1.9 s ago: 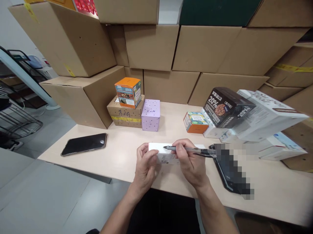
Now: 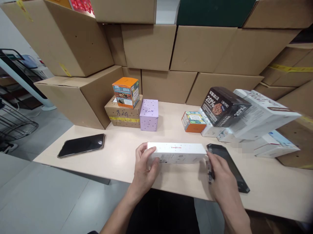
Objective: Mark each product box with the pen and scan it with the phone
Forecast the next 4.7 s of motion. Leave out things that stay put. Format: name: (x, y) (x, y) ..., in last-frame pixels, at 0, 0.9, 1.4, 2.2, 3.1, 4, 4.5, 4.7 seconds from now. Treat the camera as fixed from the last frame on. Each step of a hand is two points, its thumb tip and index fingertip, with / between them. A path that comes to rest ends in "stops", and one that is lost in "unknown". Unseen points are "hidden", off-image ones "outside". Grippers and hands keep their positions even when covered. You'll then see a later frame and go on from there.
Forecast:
black and clear pen: (209, 169) (200, 167) stops
rugged black scanner phone: (228, 167) (225, 165) (228, 165) (183, 171) (177, 170) (194, 167) (229, 166) (226, 165)
left hand: (155, 159)/(155, 149) (154, 158)/(151, 144) (147, 164)/(142, 157) (168, 187)/(164, 163) (164, 186)/(159, 161) (159, 182)/(154, 163) (156, 160)/(150, 142) (157, 157)/(155, 145)
right hand: (212, 167)/(205, 152) (214, 168)/(239, 160) (219, 168)/(243, 165) (175, 181)/(200, 170) (171, 180)/(194, 168) (183, 176)/(214, 166) (223, 170)/(245, 162) (219, 169)/(237, 160)

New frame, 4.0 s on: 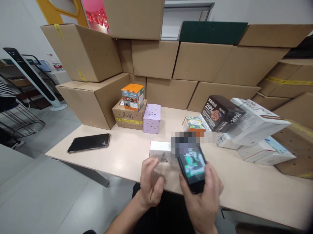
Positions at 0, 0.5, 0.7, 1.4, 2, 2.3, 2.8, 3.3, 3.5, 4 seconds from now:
flat white product box: (171, 151) (176, 152) (177, 153) (210, 116) (205, 118) stops
purple patterned box: (152, 118) (152, 118) (152, 118) (152, 118) (152, 118) (152, 118) (155, 118) (171, 144) stops
rugged black scanner phone: (191, 164) (226, 169) (223, 168) (226, 170) stops
left hand: (159, 178)/(156, 160) (158, 159)/(152, 142) (158, 156)/(157, 145) (153, 153)/(148, 141) (153, 156)/(150, 143) (152, 156)/(149, 143) (151, 155)/(149, 144) (149, 151)/(144, 141) (148, 149)/(146, 140) (152, 150)/(151, 141)
right hand: (182, 173)/(209, 164) (221, 172)/(243, 166) (217, 172)/(235, 164) (212, 135)/(224, 133) (204, 127)/(219, 127) (160, 125)/(173, 113) (147, 123)/(155, 116) (183, 153)/(178, 137) (187, 139)/(185, 132) (185, 152)/(189, 139)

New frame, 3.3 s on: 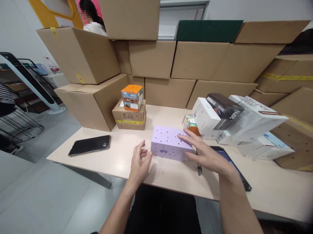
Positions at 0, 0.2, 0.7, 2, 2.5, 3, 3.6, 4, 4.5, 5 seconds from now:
black and clear pen: (199, 167) (199, 167) (199, 167) (199, 167) (199, 167) (199, 167) (197, 159) (238, 158) (203, 135) (199, 134)
left hand: (150, 151)/(144, 141) (148, 149)/(147, 140) (153, 150)/(152, 141) outside (150, 168)/(152, 158) (153, 155)/(157, 146) (161, 168)/(166, 163) (176, 167)/(180, 158) (178, 162)/(182, 153) (178, 161)/(181, 153)
right hand: (184, 152)/(178, 136) (187, 138)/(185, 131) (186, 150)/(189, 137) (202, 162)/(205, 157) (192, 161)/(194, 151) (196, 154)/(191, 146) (201, 161)/(193, 160) (216, 149)/(217, 149) (186, 134)/(185, 139) (184, 134)/(184, 139)

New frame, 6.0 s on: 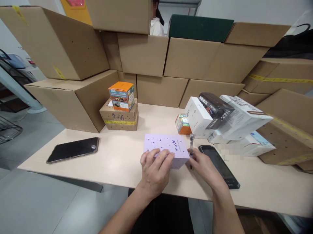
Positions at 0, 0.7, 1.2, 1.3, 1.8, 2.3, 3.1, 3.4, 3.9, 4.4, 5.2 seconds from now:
rugged black scanner phone: (220, 166) (217, 165) (213, 165) (214, 165) (185, 161) (180, 159) (180, 159) (180, 159) (185, 159) (214, 164) (217, 166)
left hand: (167, 160)/(173, 155) (167, 160)/(174, 154) (169, 164)/(173, 155) (169, 165)/(174, 155) (166, 162)/(168, 150) (164, 161)/(165, 148) (162, 161)/(164, 147) (161, 161)/(164, 147) (162, 161)/(164, 147) (162, 161)/(165, 147) (155, 159)/(144, 132)
right hand: (188, 154)/(186, 154) (206, 166)/(226, 158) (209, 170)/(225, 163) (209, 171)/(226, 162) (177, 173)/(201, 157) (171, 173)/(195, 158) (171, 172)/(197, 157) (171, 172)/(197, 157) (176, 171)/(203, 156) (200, 172)/(235, 163) (211, 172)/(229, 166)

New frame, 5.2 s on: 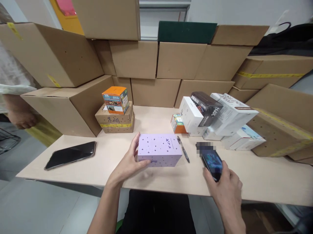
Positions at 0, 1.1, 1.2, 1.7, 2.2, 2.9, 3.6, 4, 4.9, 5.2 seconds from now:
purple patterned box: (159, 150) (168, 118) stops
orange and teal printed box: (116, 100) (116, 100) (116, 100) (128, 112) (168, 156) (166, 154) (166, 152) stops
black and clear pen: (183, 149) (185, 151) (184, 150) (184, 150) (183, 149) (183, 149) (183, 148) (181, 149) (187, 138) (184, 138)
left hand: (150, 159)/(139, 133) (163, 119)/(160, 105) (148, 108)/(142, 94) (132, 120)/(117, 103) (163, 154)/(157, 141) (157, 168)/(160, 155) (162, 165)/(161, 153) (160, 165)/(161, 157) (166, 166)/(168, 156) (166, 166)/(168, 156)
right hand: (206, 168)/(223, 161) (188, 167)/(187, 160) (188, 167)/(188, 161) (188, 167)/(189, 160) (182, 171)/(178, 159) (173, 170)/(174, 159) (184, 156)/(185, 152) (184, 153)/(186, 157) (172, 137)/(171, 141) (170, 139)/(169, 144)

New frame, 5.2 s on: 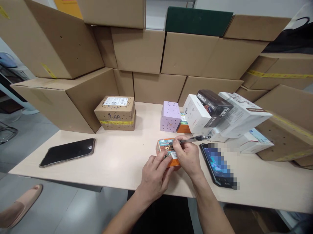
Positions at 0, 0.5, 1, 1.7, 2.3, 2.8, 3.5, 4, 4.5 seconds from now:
black and clear pen: (192, 140) (188, 140) (193, 140) (185, 149) (188, 151) (188, 151) hidden hidden hidden
rugged black scanner phone: (218, 166) (218, 166) (218, 166) (218, 166) (215, 163) (215, 164) (181, 161) stops
left hand: (169, 168)/(172, 157) (170, 168)/(172, 157) (170, 168)/(172, 157) (168, 167)/(171, 156) (169, 168)/(171, 156) (166, 176)/(172, 170) (166, 171)/(167, 156) (165, 169)/(164, 153) (166, 168)/(164, 152)
right hand: (175, 139)/(173, 145) (173, 139)/(173, 146) (178, 139)/(176, 144) (183, 154)/(186, 157) (205, 167)/(229, 160) (208, 168)/(228, 162) (174, 176)/(200, 160) (170, 176)/(194, 159) (171, 175)/(196, 159)

